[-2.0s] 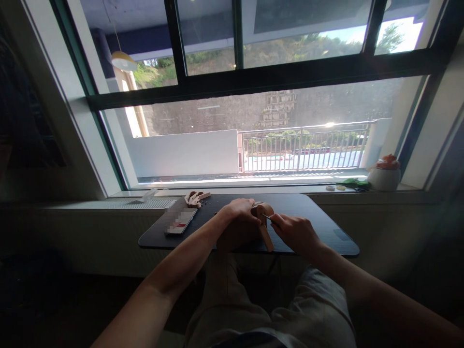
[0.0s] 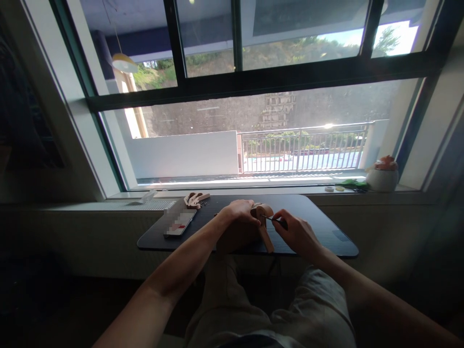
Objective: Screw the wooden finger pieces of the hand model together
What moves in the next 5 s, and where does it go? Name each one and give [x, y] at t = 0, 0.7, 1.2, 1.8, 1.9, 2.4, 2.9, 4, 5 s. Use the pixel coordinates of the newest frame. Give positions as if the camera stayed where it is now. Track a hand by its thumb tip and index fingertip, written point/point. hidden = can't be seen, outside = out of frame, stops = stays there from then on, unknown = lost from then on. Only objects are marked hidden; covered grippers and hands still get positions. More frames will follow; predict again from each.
right hand: [274, 221]/[275, 219] [279, 224]/[279, 225] [282, 224]/[276, 221] [278, 220]/[279, 222] [278, 221]/[278, 220] [283, 224]/[279, 224] stops

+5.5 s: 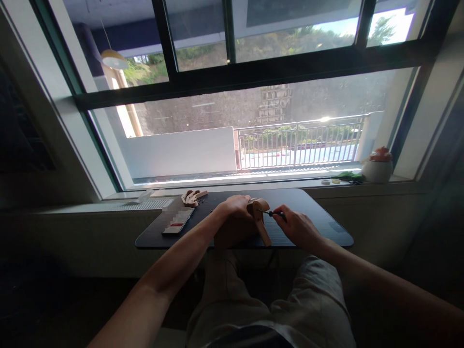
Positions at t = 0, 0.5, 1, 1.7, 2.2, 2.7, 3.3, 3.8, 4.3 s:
small black screwdriver: [274, 214] [270, 212] [274, 215] [272, 214] [269, 214] [273, 214] [272, 227] stops
right hand: [275, 216]/[275, 214] [280, 218]/[275, 216] [275, 216]/[276, 214] [275, 217]/[274, 215] [280, 217]/[274, 218] [277, 214]/[276, 214] [277, 230]/[274, 226] stops

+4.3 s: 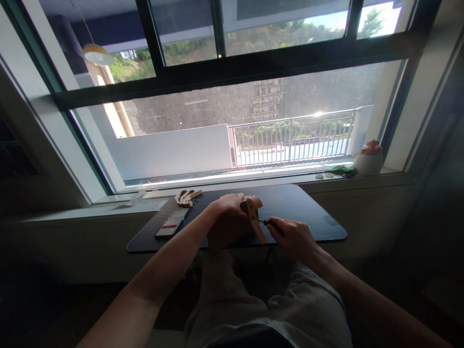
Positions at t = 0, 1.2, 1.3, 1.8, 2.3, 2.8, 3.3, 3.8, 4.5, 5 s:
small black screwdriver: [267, 222] [265, 225] [266, 225] [267, 225] [262, 224] [266, 223] [266, 224] [271, 220] [268, 216] [272, 234]
right hand: [271, 226]/[268, 222] [273, 234]/[267, 225] [273, 231]/[267, 224] [269, 226]/[267, 227] [272, 231]/[265, 228] [265, 225]/[262, 222] [263, 226]/[259, 225] [270, 223]/[264, 217] [267, 217]/[262, 211] [275, 231]/[272, 228]

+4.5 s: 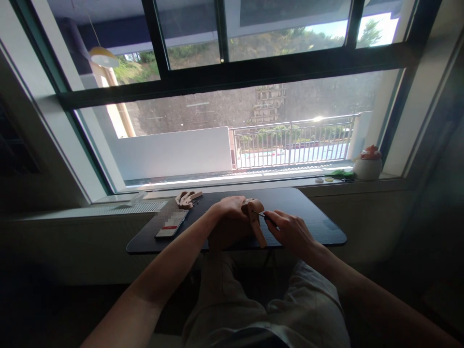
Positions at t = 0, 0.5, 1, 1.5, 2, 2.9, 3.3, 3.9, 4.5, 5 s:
small black screwdriver: [268, 218] [272, 237] [265, 230] [263, 231] [273, 221] [264, 220] [264, 215] [266, 214] stops
right hand: [267, 220]/[263, 214] [275, 233]/[272, 231] [258, 237]/[262, 237] [259, 236]/[262, 238] [276, 224]/[271, 219] [268, 223]/[261, 221] [266, 219]/[261, 219] [276, 218]/[269, 216] [274, 219]/[267, 214] [269, 217]/[271, 216]

